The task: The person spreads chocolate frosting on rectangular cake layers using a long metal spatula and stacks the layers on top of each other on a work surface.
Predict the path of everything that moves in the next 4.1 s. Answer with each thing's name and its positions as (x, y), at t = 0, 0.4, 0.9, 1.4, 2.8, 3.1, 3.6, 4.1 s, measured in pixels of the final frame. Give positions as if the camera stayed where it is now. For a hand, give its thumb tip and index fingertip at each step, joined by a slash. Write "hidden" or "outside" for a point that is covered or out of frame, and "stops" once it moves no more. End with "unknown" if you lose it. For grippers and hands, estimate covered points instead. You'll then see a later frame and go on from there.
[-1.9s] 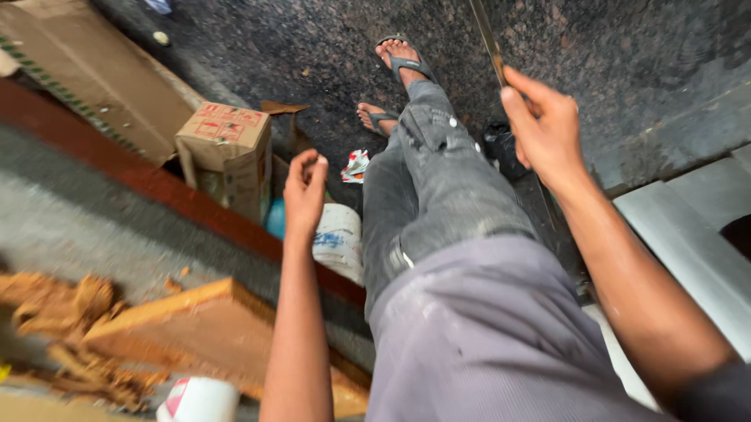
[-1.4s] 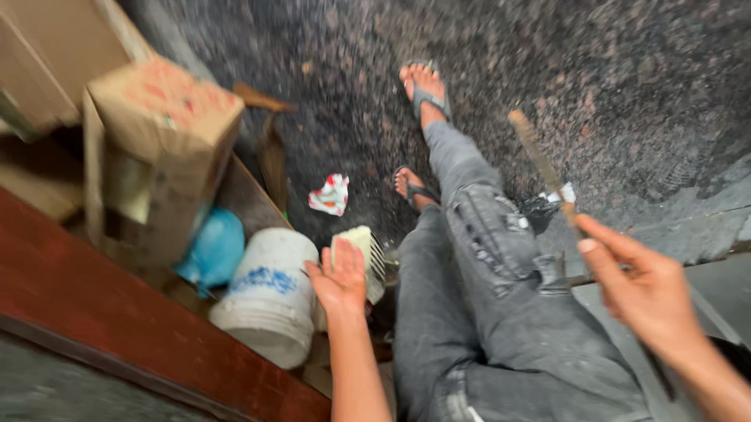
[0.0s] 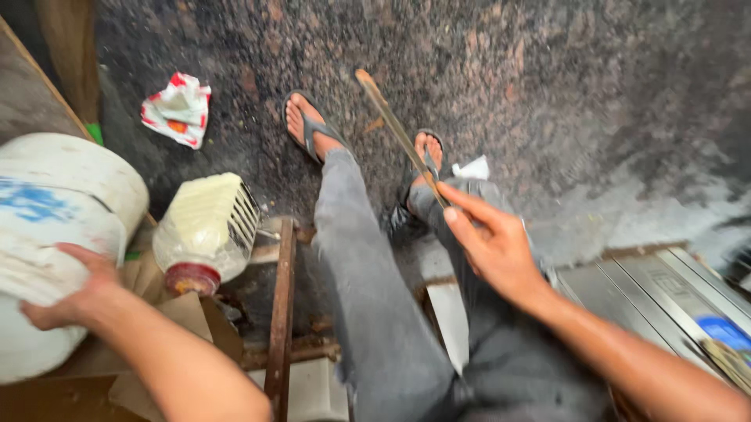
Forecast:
long knife with green handle: (422, 170) (673, 223) outside outside hidden hidden hidden hidden
large white plastic bucket with blue print: (53, 249) (384, 77) outside outside hidden hidden hidden hidden
left hand: (23, 302)/(29, 278) (396, 197)/(358, 179) outside (663, 384)/(623, 309) unknown
right hand: (451, 224)/(441, 195) (680, 284)/(659, 248) outside outside unknown

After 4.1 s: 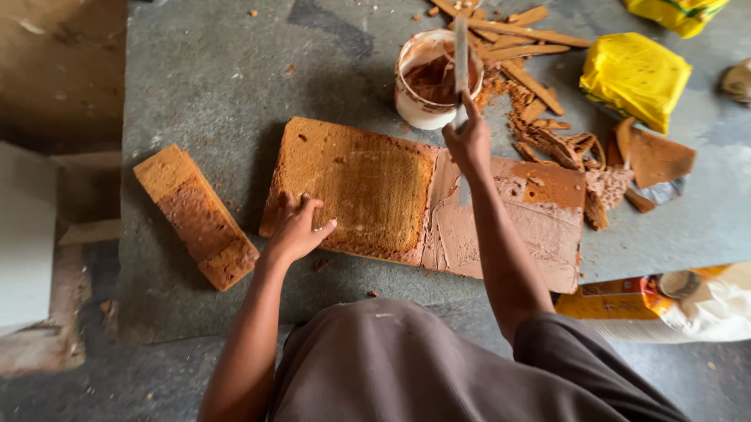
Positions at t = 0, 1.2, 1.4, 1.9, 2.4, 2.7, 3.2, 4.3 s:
long knife with green handle: (462, 88) (421, 293) (448, 287) (443, 240) (423, 248) (397, 272) (419, 259) (433, 229)
left hand: (333, 224)/(317, 201) (298, 169)/(273, 152) (310, 180)/(273, 150) (304, 205)/(282, 177) (292, 189)/(278, 173) (263, 171)/(260, 155) (347, 213)/(342, 180) (369, 206)/(363, 167)
right hand: (451, 126)/(472, 89) (399, 317)/(400, 334) (424, 312)/(426, 319) (429, 277)/(439, 268) (416, 291)/(423, 272) (395, 309)/(394, 307) (418, 304)/(426, 285) (431, 272)/(443, 254)

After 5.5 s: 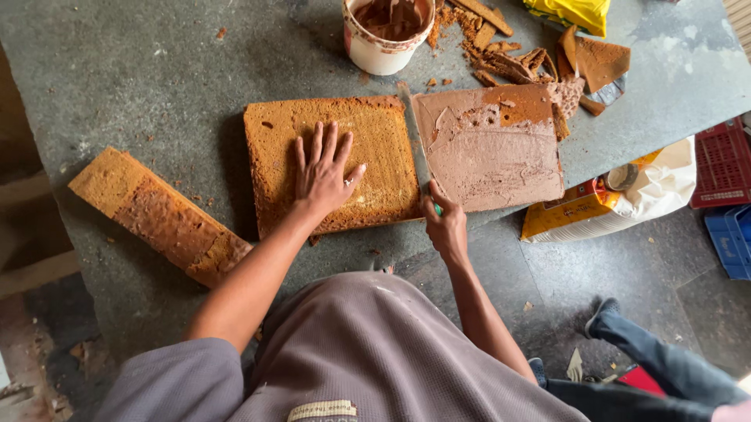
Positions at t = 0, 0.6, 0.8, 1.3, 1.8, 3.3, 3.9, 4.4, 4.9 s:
long knife with green handle: (422, 164) (420, 165) (418, 160) (417, 166) (415, 168) (402, 183) (391, 179) (383, 174) (379, 180)
left hand: (363, 168)/(348, 131) (378, 147)/(365, 111) (380, 146)/(367, 109) (395, 140)/(387, 104) (390, 141)/(379, 102) (334, 138)/(312, 103) (339, 140)/(316, 100) (337, 141)/(314, 103) (336, 144)/(312, 106)
right hand: (428, 199)/(431, 186) (429, 205)/(435, 189) (426, 198)/(432, 183) (424, 203)/(428, 187) (421, 196)/(423, 184) (408, 208)/(412, 195) (399, 201)/(402, 185) (392, 201)/(396, 184) (390, 208)/(392, 191)

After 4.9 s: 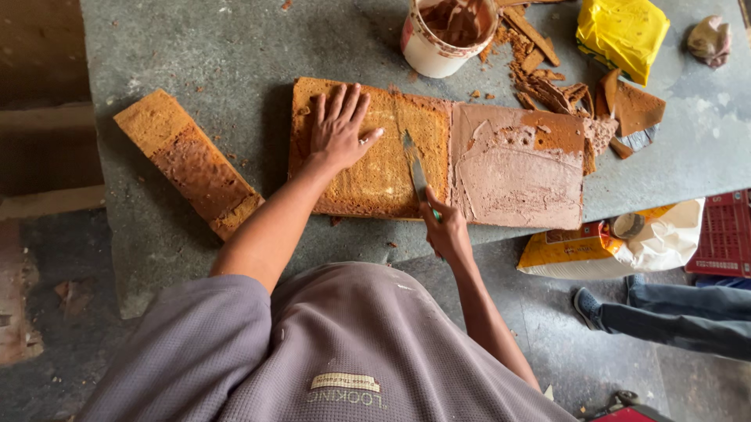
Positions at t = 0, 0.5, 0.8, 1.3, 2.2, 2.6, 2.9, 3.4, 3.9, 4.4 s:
long knife with green handle: (418, 176) (407, 171) (403, 172) (395, 172) (380, 164) (379, 164) (373, 159) (401, 206) (487, 212) (495, 192)
left hand: (380, 133)/(365, 93) (379, 134)/(365, 94) (375, 135)/(360, 98) (364, 139)/(350, 102) (356, 104)/(347, 78) (330, 103)/(319, 75) (329, 103)/(320, 74) (363, 105)/(350, 79) (411, 113)/(400, 97) (424, 119)/(420, 94)
right hand: (423, 204)/(427, 189) (413, 200)/(417, 185) (411, 203)/(415, 188) (404, 202)/(405, 187) (390, 195)/(394, 179) (389, 195)/(391, 178) (385, 189)/(385, 173) (427, 259)/(427, 234) (482, 266)/(495, 246) (491, 241)/(503, 223)

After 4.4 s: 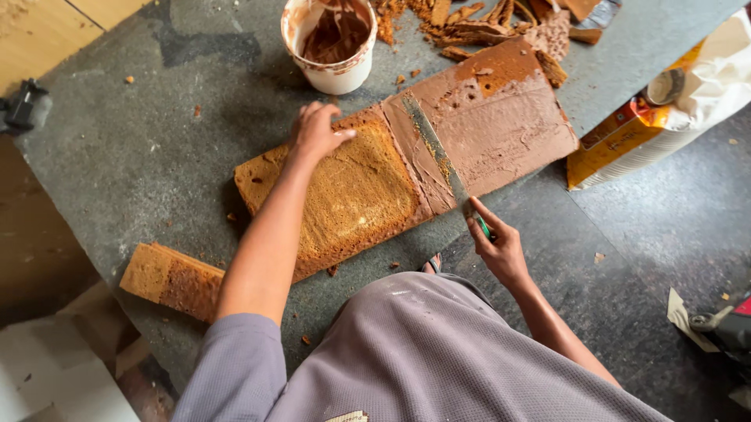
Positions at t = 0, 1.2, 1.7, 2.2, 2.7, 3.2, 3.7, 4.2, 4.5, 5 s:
long knife with green handle: (449, 173) (457, 177) (440, 181) (420, 183) (417, 178) (411, 176) (418, 202) (416, 219) (407, 215) (407, 226)
thin golden cake trimming: hidden (350, 147) (277, 100) (164, 210) stops
left hand: (353, 139)/(338, 118) (365, 145)/(360, 117) (273, 106)/(267, 97) (242, 182)/(220, 171) (366, 207)/(343, 175) (368, 208)/(343, 177) (366, 208)/(341, 175) (340, 211)/(316, 178) (331, 214)/(306, 181) (331, 215)/(304, 183)
right hand: (470, 224)/(475, 197) (472, 229)/(480, 204) (458, 242)/(466, 216) (433, 234)/(440, 209) (429, 221)/(432, 203) (425, 226)/(429, 207) (429, 237)/(429, 219) (424, 252)/(426, 231) (408, 245)/(411, 224) (410, 261)/(412, 239)

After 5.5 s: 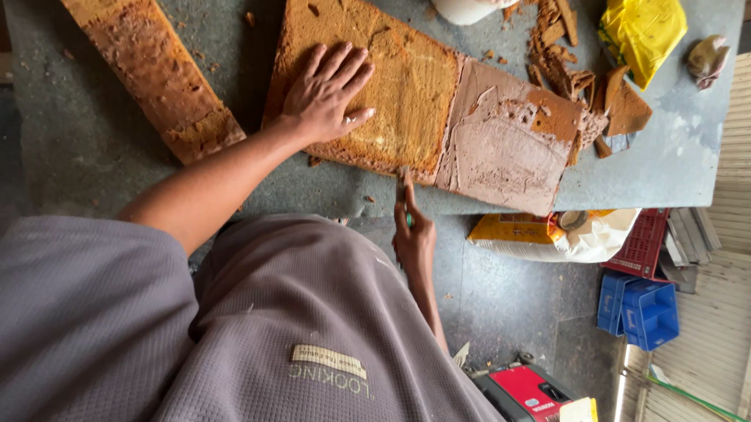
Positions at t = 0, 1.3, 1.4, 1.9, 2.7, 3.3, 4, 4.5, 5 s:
long knife with green handle: (405, 176) (381, 172) (377, 160) (371, 157) (305, 100) stops
thin orange-brown cake trimming: hidden hidden hidden hidden hidden (412, 133) (415, 135) (418, 127) (523, 146)
left hand: (369, 114)/(368, 62) (338, 115)/(338, 68) (339, 115)/(338, 69) (296, 117)/(280, 55) (292, 107)/(258, 48) (295, 109)/(258, 52) (294, 108)/(259, 62) stops
right hand: (399, 204)/(410, 187) (383, 187)/(391, 170) (381, 188)/(389, 171) (372, 201)/(381, 182) (398, 138)/(426, 118) (420, 125)/(440, 120) (428, 137)/(428, 139) (428, 123)/(444, 113) (544, 151)/(553, 128)

